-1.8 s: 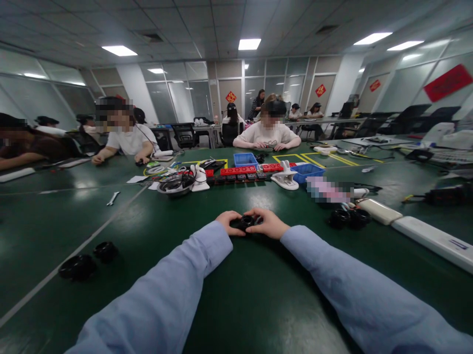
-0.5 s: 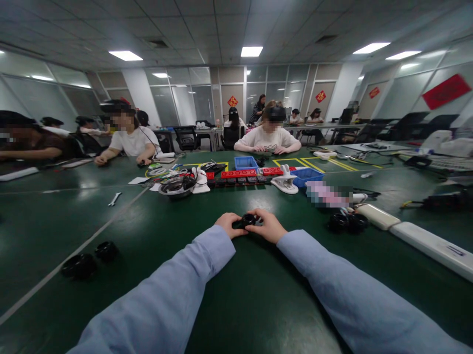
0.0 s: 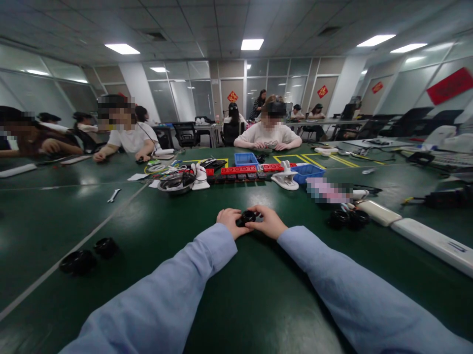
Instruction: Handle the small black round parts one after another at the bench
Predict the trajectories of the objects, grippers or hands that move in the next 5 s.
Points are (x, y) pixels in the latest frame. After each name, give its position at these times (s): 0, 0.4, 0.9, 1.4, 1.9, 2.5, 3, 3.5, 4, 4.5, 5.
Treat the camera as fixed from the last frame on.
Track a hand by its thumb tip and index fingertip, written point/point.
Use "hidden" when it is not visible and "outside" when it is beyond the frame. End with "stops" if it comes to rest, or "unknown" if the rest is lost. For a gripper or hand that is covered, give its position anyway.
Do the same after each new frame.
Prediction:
left hand: (250, 230)/(244, 221) (248, 232)/(248, 220) (249, 229)/(241, 219) (247, 231)/(245, 221) (251, 232)/(241, 221) (247, 233)/(246, 220) (247, 228)/(242, 219) (245, 230)/(245, 220) (246, 229)/(244, 218) (251, 227)/(244, 220) (246, 238)/(251, 225)

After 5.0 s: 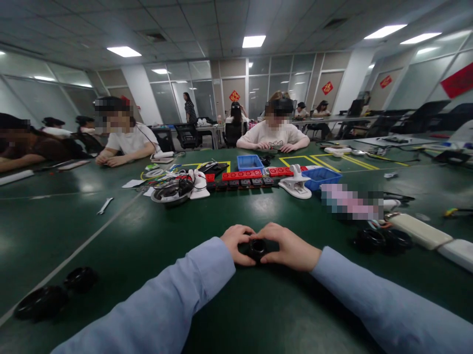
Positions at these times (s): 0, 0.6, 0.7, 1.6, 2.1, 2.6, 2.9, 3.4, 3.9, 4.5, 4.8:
black threaded round fitting: (248, 250) (250, 238) (250, 239) (250, 256) (252, 249) (254, 251) (248, 264) (250, 260) (246, 265) (248, 252) (244, 258)
black ring nut: (257, 248) (262, 235) (262, 234) (263, 255) (264, 244) (265, 249) (263, 264) (260, 256) (259, 265) (258, 246) (256, 255)
left hand: (253, 264)/(257, 245) (254, 250)/(254, 237) (257, 254)/(255, 237) (257, 274)/(260, 252) (266, 270)/(259, 240) (261, 261)/(257, 248) (257, 286)/(259, 259) (260, 274)/(252, 254) (253, 287)/(257, 259) (258, 265)/(251, 250) (255, 280)/(255, 252)
right hand: (262, 261)/(249, 238) (259, 243)/(264, 231) (258, 242)/(264, 231) (264, 270)/(258, 245) (263, 254)/(263, 239) (263, 260)/(262, 243) (263, 283)/(255, 257) (257, 270)/(256, 249) (261, 285)/(250, 257) (255, 257)/(256, 242) (255, 272)/(250, 249)

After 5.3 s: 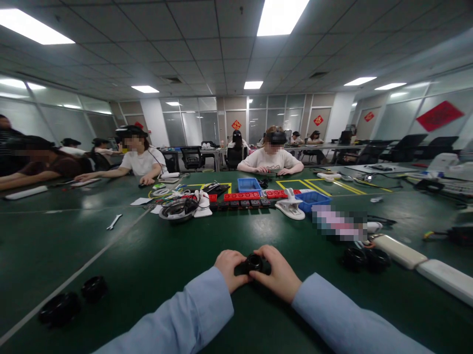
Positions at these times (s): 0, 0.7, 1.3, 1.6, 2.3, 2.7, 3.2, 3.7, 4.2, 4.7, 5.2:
black threaded round fitting: (244, 267) (243, 274) (244, 270) (243, 272) (245, 271) (243, 278) (243, 269) (242, 274) (244, 265) (244, 271) (244, 270)
black ring nut: (255, 263) (252, 270) (255, 265) (253, 269) (253, 267) (252, 276) (254, 264) (253, 272) (255, 260) (253, 265) (256, 260)
left hand: (252, 280)/(249, 264) (253, 295)/(254, 270) (253, 282)/(249, 267) (252, 294)/(254, 271) (257, 286)/(249, 266) (252, 303)/(253, 272) (254, 284)/(249, 265) (248, 293)/(252, 272) (249, 273)/(249, 265) (255, 285)/(251, 269) (253, 288)/(254, 268)
right hand: (254, 273)/(255, 259) (252, 284)/(248, 264) (253, 275)/(254, 259) (253, 285)/(252, 266) (252, 280)/(250, 261) (251, 293)/(245, 268) (253, 278)/(251, 259) (254, 288)/(250, 268) (254, 271)/(255, 256) (253, 279)/(252, 262) (256, 268)/(255, 252)

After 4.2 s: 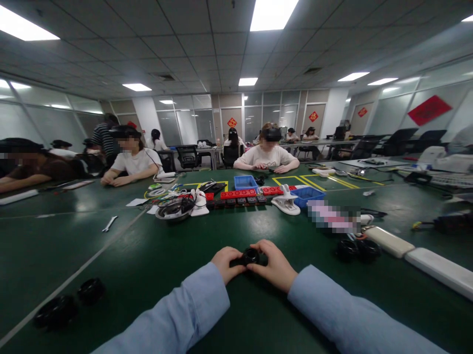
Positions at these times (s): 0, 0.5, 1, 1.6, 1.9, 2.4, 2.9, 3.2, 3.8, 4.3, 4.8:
black threaded round fitting: (241, 261) (241, 267) (241, 266) (240, 257) (240, 257) (240, 257) (246, 267) (295, 308) (372, 271) (362, 267) (362, 267)
black ring nut: (251, 256) (250, 261) (253, 255) (264, 248) (261, 244) (259, 254) (260, 251) (260, 249) (260, 249) (260, 249) (254, 257)
left hand: (246, 269)/(246, 261) (252, 279)/(248, 264) (250, 282)/(251, 264) (246, 267)/(240, 255) (246, 267)/(241, 255) (246, 269)/(241, 255) (248, 290)/(248, 259) (250, 302)/(249, 257) unknown
right hand: (251, 266)/(251, 252) (249, 274)/(248, 258) (252, 263)/(251, 247) (259, 254)/(260, 239) (262, 254)/(262, 247) (253, 260)/(252, 247) (247, 279)/(247, 263) (298, 320)/(293, 299) (361, 272)/(365, 264) (311, 291)/(309, 272) (253, 262)/(247, 251)

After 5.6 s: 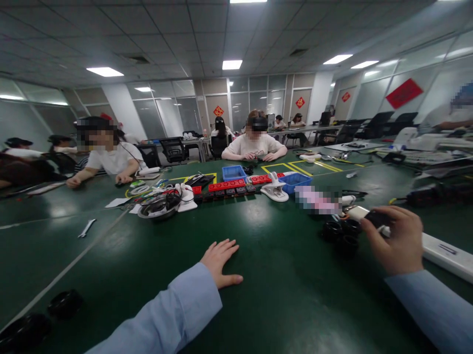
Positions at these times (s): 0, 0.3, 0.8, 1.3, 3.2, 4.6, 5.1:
black ring nut: (377, 218) (368, 224) (353, 233) (355, 230) stops

